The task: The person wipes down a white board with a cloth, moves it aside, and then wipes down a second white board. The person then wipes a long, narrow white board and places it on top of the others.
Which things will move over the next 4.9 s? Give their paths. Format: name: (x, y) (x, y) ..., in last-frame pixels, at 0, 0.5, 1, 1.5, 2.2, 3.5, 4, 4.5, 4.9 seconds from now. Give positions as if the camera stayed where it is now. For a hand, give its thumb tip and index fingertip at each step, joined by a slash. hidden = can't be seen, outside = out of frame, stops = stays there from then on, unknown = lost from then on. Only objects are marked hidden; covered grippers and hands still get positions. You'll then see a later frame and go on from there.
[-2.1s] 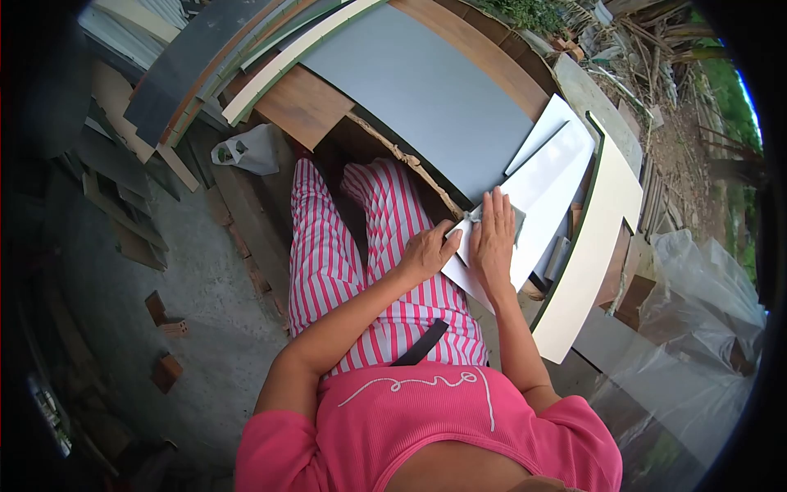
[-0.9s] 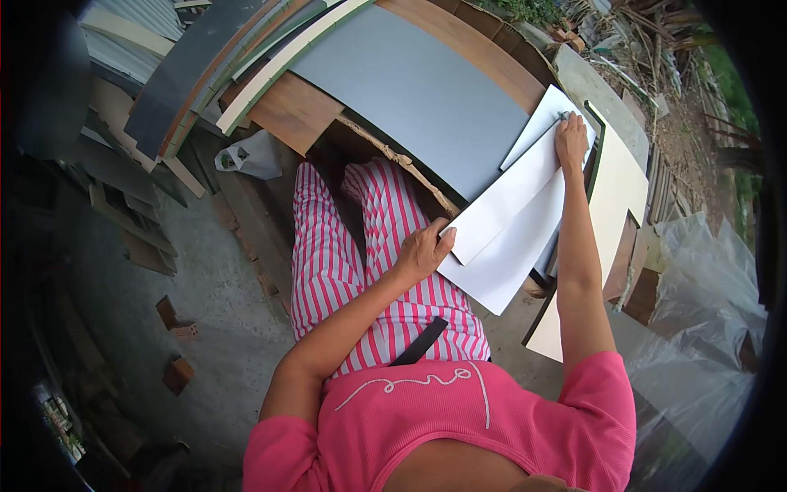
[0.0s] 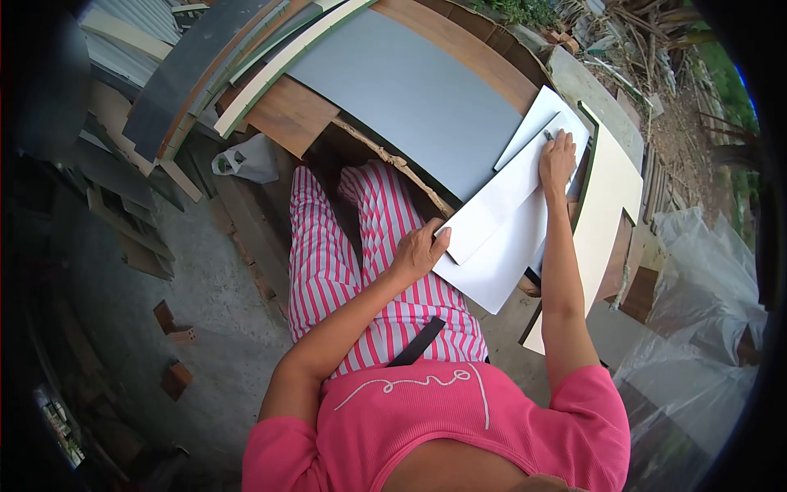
small grey cloth: (555, 139) (516, 164) (502, 181) (562, 120) (548, 142) (502, 195) (558, 118) (477, 220) (556, 123)
right hand: (550, 143)/(561, 132) (513, 171)/(513, 145) (491, 183)/(497, 157) (557, 120)/(566, 110) (541, 145)/(550, 129) (488, 200)/(497, 173) (554, 119)/(564, 110) (464, 221)/(469, 191) (551, 129)/(562, 118)

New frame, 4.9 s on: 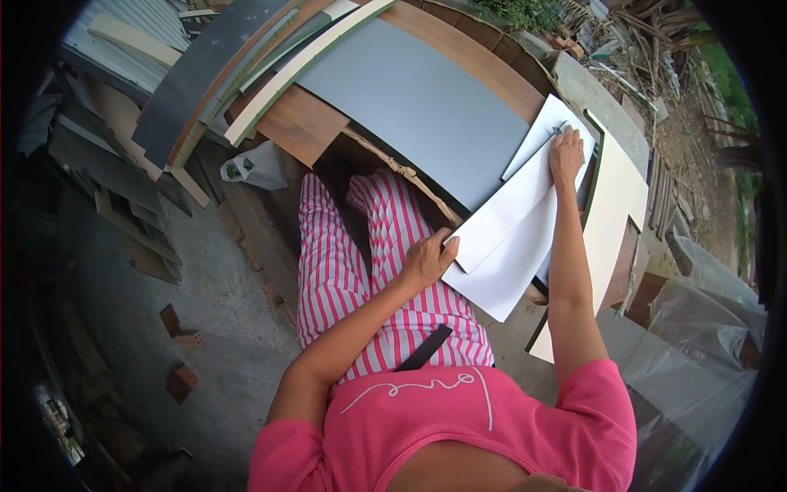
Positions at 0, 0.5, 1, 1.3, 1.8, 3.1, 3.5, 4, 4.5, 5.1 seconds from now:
small grey cloth: (562, 132) (522, 183) (521, 200) (511, 187) (528, 182) (560, 139) (520, 202) (571, 133) (492, 232) (538, 167)
right hand: (557, 138)/(567, 127) (512, 187)/(520, 163) (509, 203)/(520, 179) (501, 190)/(509, 164) (516, 185)/(527, 163) (557, 143)/(567, 131) (509, 204)/(521, 180) (565, 136)/(576, 127) (482, 236)/(488, 205) (530, 170)/(540, 151)

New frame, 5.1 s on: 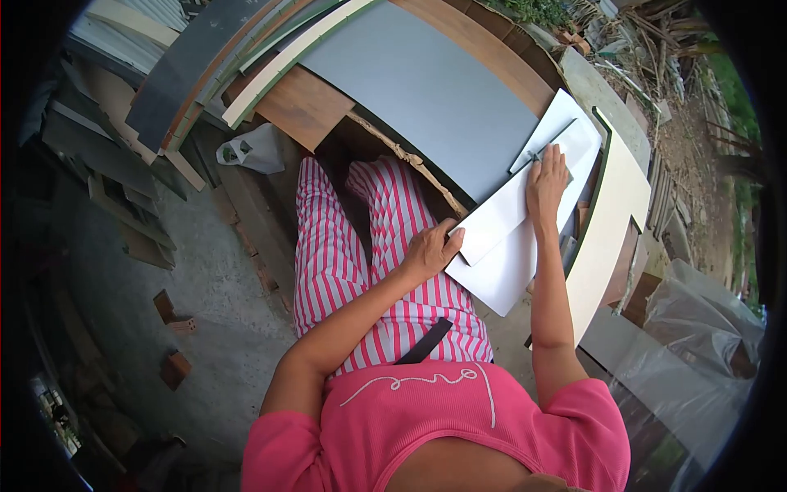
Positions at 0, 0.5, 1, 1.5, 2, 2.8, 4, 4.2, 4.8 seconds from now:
small grey cloth: (546, 161) (573, 120) (500, 218) (587, 133) (521, 201) (501, 211) (572, 124) (537, 167) (580, 127)
right hand: (538, 164)/(549, 146) (568, 119)/(579, 110) (492, 216)/(503, 187) (580, 130)/(591, 126) (511, 204)/(527, 181) (487, 214)/(499, 185) (568, 122)/(581, 117) (527, 164)/(540, 146) (574, 127)/(586, 120)

